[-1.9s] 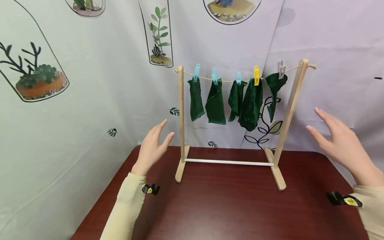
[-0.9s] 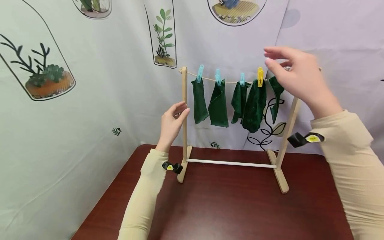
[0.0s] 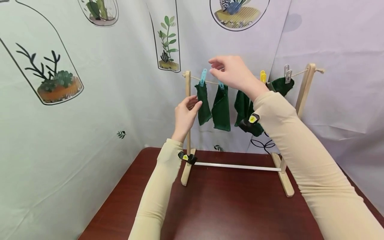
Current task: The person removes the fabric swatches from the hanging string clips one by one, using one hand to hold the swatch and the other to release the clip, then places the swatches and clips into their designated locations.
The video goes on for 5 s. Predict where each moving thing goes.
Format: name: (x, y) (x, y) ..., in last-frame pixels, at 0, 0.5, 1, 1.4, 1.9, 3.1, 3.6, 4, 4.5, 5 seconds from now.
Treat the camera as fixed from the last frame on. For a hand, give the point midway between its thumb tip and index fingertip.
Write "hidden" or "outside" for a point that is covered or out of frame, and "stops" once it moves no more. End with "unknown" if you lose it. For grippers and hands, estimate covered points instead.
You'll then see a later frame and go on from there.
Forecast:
narrow dark green fabric swatch: (203, 105) (204, 106) (205, 106) (205, 106) (203, 106) (200, 108) (200, 108) (187, 105) (166, 102) (157, 108)
light blue clothespin: (203, 77) (203, 78) (202, 79) (202, 78) (202, 80) (203, 68) (207, 69) (228, 61) (282, 43) (321, 50)
left hand: (197, 98) (197, 94) (196, 94) (197, 93) (196, 92) (194, 93) (193, 92) (180, 89) (155, 84) (147, 91)
right hand: (207, 64) (201, 70) (199, 70) (199, 70) (199, 72) (200, 59) (204, 61) (226, 50) (281, 31) (321, 38)

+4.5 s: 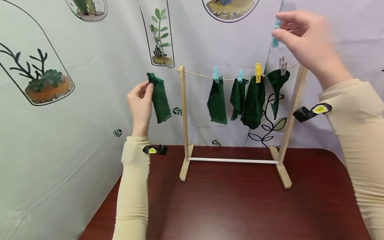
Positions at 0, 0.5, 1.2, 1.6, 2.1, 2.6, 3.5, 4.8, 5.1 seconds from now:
narrow dark green fabric swatch: (160, 99) (150, 106) (158, 125) (161, 137) (163, 149) (165, 157) (170, 159) (180, 164) (180, 163)
light blue clothespin: (276, 34) (317, 41) (322, 87) (322, 112) (323, 133) (317, 153) (306, 168) (298, 180) (296, 180)
left hand: (148, 80) (139, 88) (148, 110) (153, 123) (157, 137) (161, 146) (165, 151) (177, 161) (178, 162)
right hand: (275, 21) (316, 28) (322, 74) (322, 103) (322, 127) (317, 148) (306, 164) (296, 176) (295, 176)

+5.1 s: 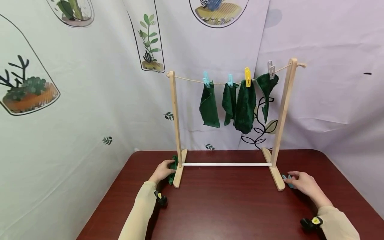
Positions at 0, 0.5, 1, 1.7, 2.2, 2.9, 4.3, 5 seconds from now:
narrow dark green fabric swatch: (173, 169) (174, 170) (173, 171) (170, 177) stops
left hand: (171, 167) (171, 167) (171, 167) (166, 161) (164, 155) (173, 139) (196, 99) (201, 96)
right hand: (287, 178) (288, 177) (288, 177) (293, 171) (291, 162) (267, 135) (218, 75) (205, 72)

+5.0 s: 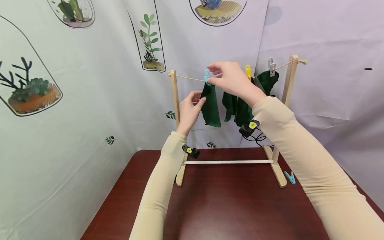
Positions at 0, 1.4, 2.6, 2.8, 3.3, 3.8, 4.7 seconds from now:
wide dark green fabric swatch: (210, 106) (207, 110) (202, 113) (202, 115) (187, 121) (164, 121) (155, 143)
light blue clothespin: (208, 77) (207, 80) (210, 71) (213, 73) (233, 71) (272, 59) (299, 91)
left hand: (202, 94) (199, 92) (199, 93) (198, 95) (186, 100) (159, 99) (151, 127)
right hand: (206, 71) (202, 75) (206, 64) (209, 65) (230, 61) (271, 45) (301, 81)

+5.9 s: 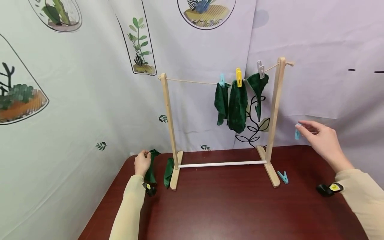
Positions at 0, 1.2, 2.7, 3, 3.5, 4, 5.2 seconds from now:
wide dark green fabric swatch: (151, 168) (156, 172) (156, 174) (155, 174) (155, 175) (153, 176) (149, 176)
light blue clothespin: (298, 132) (294, 146) (296, 174) (296, 175) stops
left hand: (145, 154) (149, 164) (153, 168) (153, 168) (153, 168) (152, 165) (149, 146)
right hand: (300, 124) (294, 139) (294, 169) (294, 171) (294, 171) (296, 170) (297, 148)

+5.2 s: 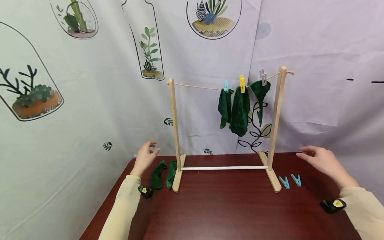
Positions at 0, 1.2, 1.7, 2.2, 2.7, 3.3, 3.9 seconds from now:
left hand: (154, 147) (176, 126) (189, 119) (205, 114) (214, 111) (222, 108) (224, 104)
right hand: (298, 153) (284, 129) (273, 116) (261, 104) (245, 96) (230, 93) (224, 87)

